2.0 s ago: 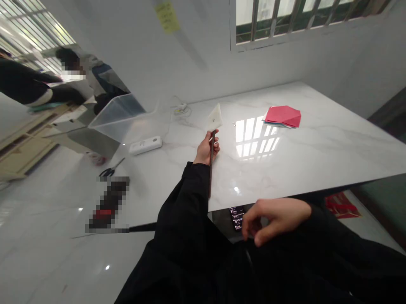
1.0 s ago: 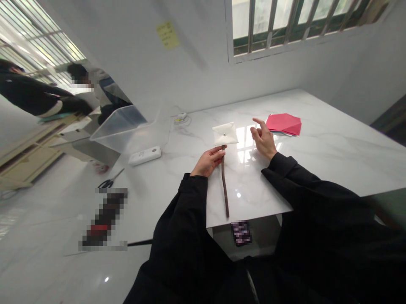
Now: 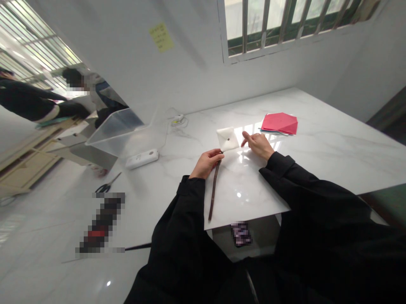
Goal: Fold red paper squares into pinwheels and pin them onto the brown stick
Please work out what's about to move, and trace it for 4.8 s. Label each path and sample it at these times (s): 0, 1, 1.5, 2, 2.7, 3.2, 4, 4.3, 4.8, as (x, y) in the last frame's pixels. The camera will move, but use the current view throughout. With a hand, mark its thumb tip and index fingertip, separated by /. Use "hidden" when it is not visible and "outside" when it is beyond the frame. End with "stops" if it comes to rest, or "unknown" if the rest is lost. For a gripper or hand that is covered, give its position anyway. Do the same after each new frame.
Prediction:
brown stick: (214, 187) (229, 175) (240, 171) (241, 176) (239, 179) (239, 182) (232, 185) stops
white folded paper: (228, 139) (209, 131) (205, 132) (205, 141) (208, 141) (214, 142) stops
small metal pin: (228, 139) (209, 131) (205, 133) (205, 141) (208, 141) (214, 142) (214, 142) (214, 142) (216, 133)
left hand: (226, 156)/(225, 151) (219, 149)/(215, 144) (217, 148)/(214, 144) (204, 143)/(204, 139) (207, 142)/(207, 137) (212, 141)/(216, 140) (212, 142)/(215, 139) (212, 141)/(214, 140) (211, 142)/(211, 140)
right hand: (242, 132)/(244, 145) (234, 143)/(235, 156) (229, 161)/(231, 169) (232, 170)/(234, 176) (224, 143)/(220, 153) (220, 143)/(219, 147) stops

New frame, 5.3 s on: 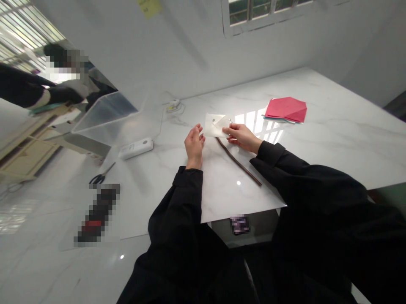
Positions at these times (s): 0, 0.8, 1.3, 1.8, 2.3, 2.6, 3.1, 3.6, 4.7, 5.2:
white folded paper: (217, 125) (212, 131) (216, 133) (205, 132) (195, 128) (207, 126) (215, 132) (217, 138) (219, 133) (211, 141)
small metal pin: (214, 121) (213, 134) (217, 136) (230, 133) (235, 129) hidden hidden hidden hidden hidden
left hand: (199, 126)/(200, 126) (215, 134)/(212, 131) (219, 135)/(217, 132) (206, 137)/(200, 129) (191, 133)/(195, 133) (211, 139)/(205, 132) (215, 140)/(210, 136) (208, 134)/(206, 131) (213, 140)/(207, 128) (199, 136)/(208, 131)
right hand: (221, 129)/(229, 133) (220, 136)/(224, 124) (219, 137)/(219, 137) (231, 132)/(230, 133) (237, 129)/(235, 130) (226, 127)/(226, 118) (222, 135)/(231, 104) (233, 135)/(223, 135) (233, 130)/(228, 118) (223, 136)/(218, 131)

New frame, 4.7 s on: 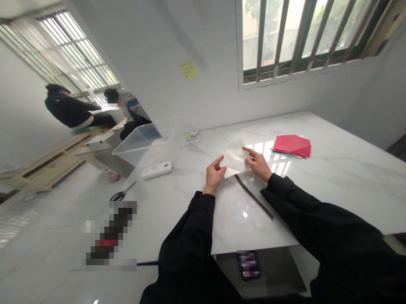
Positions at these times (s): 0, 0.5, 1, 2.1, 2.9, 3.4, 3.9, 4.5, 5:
brown stick: (253, 197) (253, 197) (253, 197) (253, 197) (234, 203) stops
white folded paper: (235, 161) (228, 168) (178, 162) (169, 187) stops
red paper square: (292, 145) (292, 145) (292, 145) (292, 145) (292, 145) (293, 148) (290, 130) (240, 159) (241, 158)
left hand: (228, 167)/(224, 156) (217, 163)/(224, 158) (174, 164)/(171, 153) (210, 173)/(204, 166) (231, 179)/(232, 172) (231, 176)/(233, 175) (229, 173)/(232, 172) (231, 162)/(225, 157) (211, 157)/(227, 152)
right hand: (247, 159)/(242, 148) (238, 164)/(233, 159) (238, 164)/(235, 157) (238, 165)/(234, 161) (269, 143)/(269, 138) (277, 151)/(280, 146) (291, 135)/(290, 131) (252, 148)/(247, 151) (246, 155)/(245, 155)

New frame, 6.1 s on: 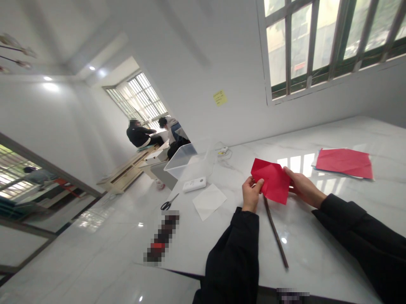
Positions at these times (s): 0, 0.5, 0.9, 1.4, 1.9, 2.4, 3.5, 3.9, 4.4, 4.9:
red paper square: (271, 180) (272, 184) (272, 186) (272, 186) (272, 187) (273, 184) (273, 186) (274, 187) (282, 176) (281, 175)
left hand: (264, 179)/(260, 178) (267, 180)/(263, 177) (269, 182)/(267, 178) (272, 183)/(269, 180) (272, 183)/(269, 181) (264, 177)/(269, 181) (272, 183)/(270, 181) (271, 181)/(274, 180) (270, 186)/(264, 170) (280, 188)/(277, 186)
right hand: (282, 169)/(276, 176) (276, 178)/(280, 184) (273, 183)/(272, 186) (274, 183)/(273, 185) (274, 185)/(271, 185) (274, 183)/(273, 185) (272, 185)/(273, 189) (273, 185)/(276, 190) (280, 174)/(281, 178) (280, 176)/(280, 180)

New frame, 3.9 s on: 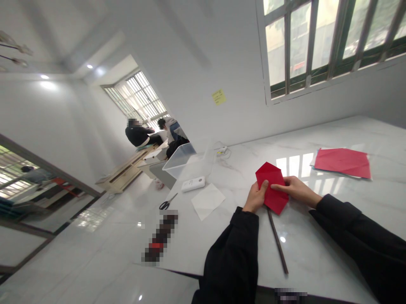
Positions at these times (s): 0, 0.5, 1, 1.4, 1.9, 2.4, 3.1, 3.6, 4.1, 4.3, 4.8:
red paper square: (272, 187) (281, 176) (279, 174) (279, 175) (272, 177) (263, 172) (262, 171) (266, 180) (268, 187) stops
left hand: (269, 180)/(272, 180) (269, 185)/(263, 170) (278, 188)/(275, 186) (274, 185)/(269, 178) (271, 184)/(266, 179) (266, 179)/(263, 182) (266, 179)/(263, 183) (265, 179)/(262, 176) (259, 176)/(265, 178) (264, 179)/(263, 177) (267, 182)/(259, 170)
right hand: (271, 185)/(274, 190) (279, 174)/(280, 178) (278, 176)/(278, 179) (276, 178)/(276, 180) (273, 182)/(273, 187) (272, 182)/(273, 192) (275, 179)/(276, 188) (272, 186)/(277, 192) (271, 190)/(277, 196) (271, 189)/(276, 195) (271, 186)/(276, 192)

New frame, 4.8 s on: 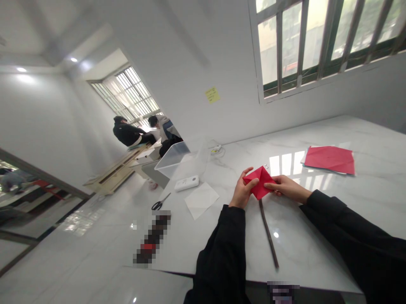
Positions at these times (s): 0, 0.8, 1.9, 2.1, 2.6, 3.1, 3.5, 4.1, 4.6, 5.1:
left hand: (259, 180)/(252, 169) (253, 177)/(255, 173) (256, 178)/(255, 175) (255, 176)/(258, 175) (261, 181)/(261, 178) (264, 183)/(260, 176) (267, 189)/(264, 180) stops
right hand: (264, 185)/(268, 190) (264, 187)/(268, 192) (263, 184)/(267, 189) (263, 184)/(268, 189) (263, 184)/(267, 190) (263, 183)/(269, 189) (268, 175)/(268, 176) (268, 176)/(268, 176) (268, 176)/(268, 180) (265, 180)/(265, 183)

